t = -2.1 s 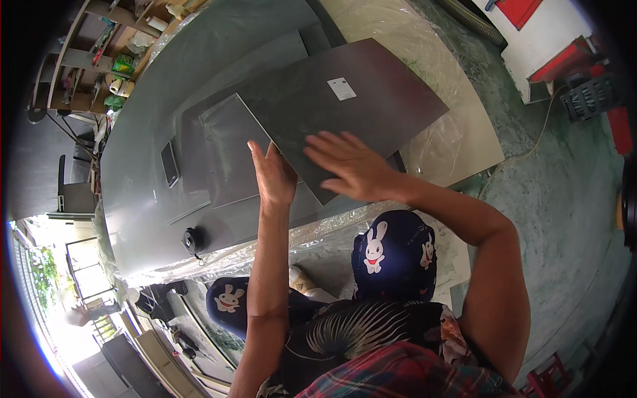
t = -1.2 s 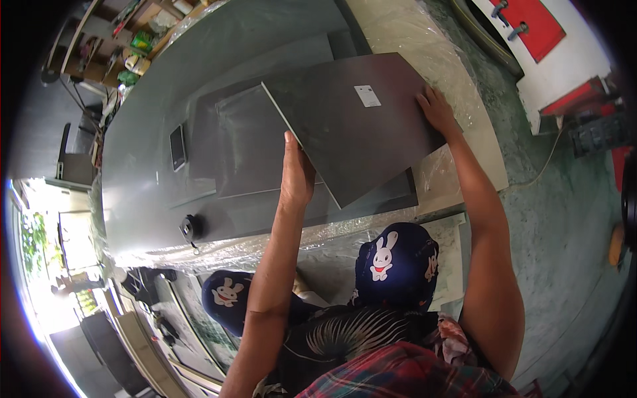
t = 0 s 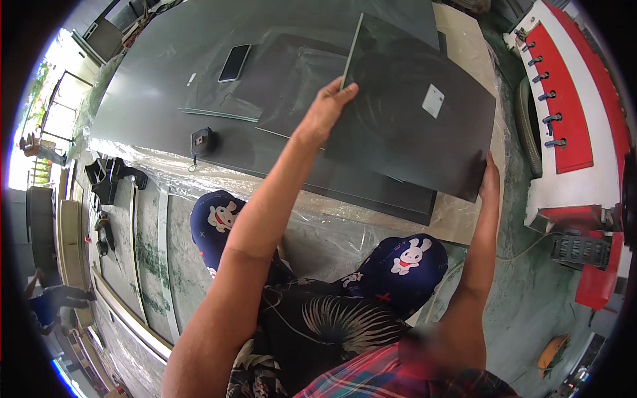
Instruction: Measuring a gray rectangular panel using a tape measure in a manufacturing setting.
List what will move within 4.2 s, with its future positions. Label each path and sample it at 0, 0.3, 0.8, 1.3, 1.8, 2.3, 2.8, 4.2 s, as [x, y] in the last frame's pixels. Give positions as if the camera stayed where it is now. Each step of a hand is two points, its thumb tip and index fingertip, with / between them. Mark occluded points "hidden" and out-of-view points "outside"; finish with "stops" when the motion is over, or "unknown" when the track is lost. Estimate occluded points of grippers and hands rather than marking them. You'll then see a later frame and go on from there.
dark gray rectangular panel with white label: [416, 112] [358, 61] [347, 105] [348, 109] [349, 113] [343, 105] [336, 96] [335, 94]
left hand: [358, 85]/[364, 84] [277, 28]/[283, 30] [287, 82]/[274, 85] [291, 89]/[279, 83] [292, 91]/[279, 87] [289, 85]/[277, 81] [287, 86]/[270, 78] [308, 70]/[305, 51]
right hand: [487, 152]/[478, 151] [457, 95]/[446, 94] [426, 121]/[431, 124] [413, 133]/[427, 132] [409, 145]/[423, 136] [397, 143]/[409, 149] [397, 136]/[411, 133] [418, 289]/[432, 290]

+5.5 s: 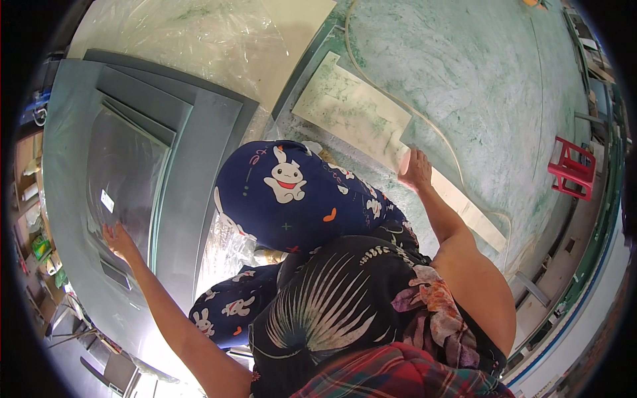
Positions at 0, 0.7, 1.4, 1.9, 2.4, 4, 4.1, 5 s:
left hand: [116, 222]/[104, 223] [104, 240]/[93, 246] [213, 336]/[212, 341] [168, 319]/[150, 319] [207, 313]/[183, 303] [375, 365]/[328, 342] [366, 362]/[326, 348] [257, 310]/[263, 290]
right hand: [402, 172]/[413, 146] [358, 87]/[365, 67] [159, 94]/[146, 85] [211, 184]/[176, 162] [232, 178]/[195, 148] [434, 363]/[382, 280] [337, 372]/[271, 342] outside/[163, 300]

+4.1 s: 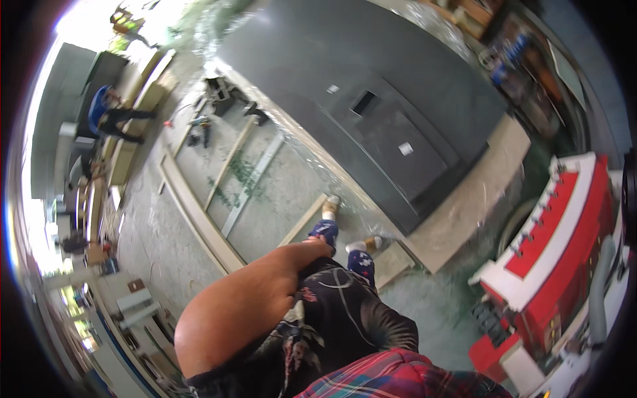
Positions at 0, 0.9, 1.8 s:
left hand: [324, 260]/[320, 241] [355, 230]/[353, 228] [322, 170]/[326, 168]
right hand: [340, 255]/[354, 239] [380, 242]/[389, 238] [326, 317]/[319, 311]

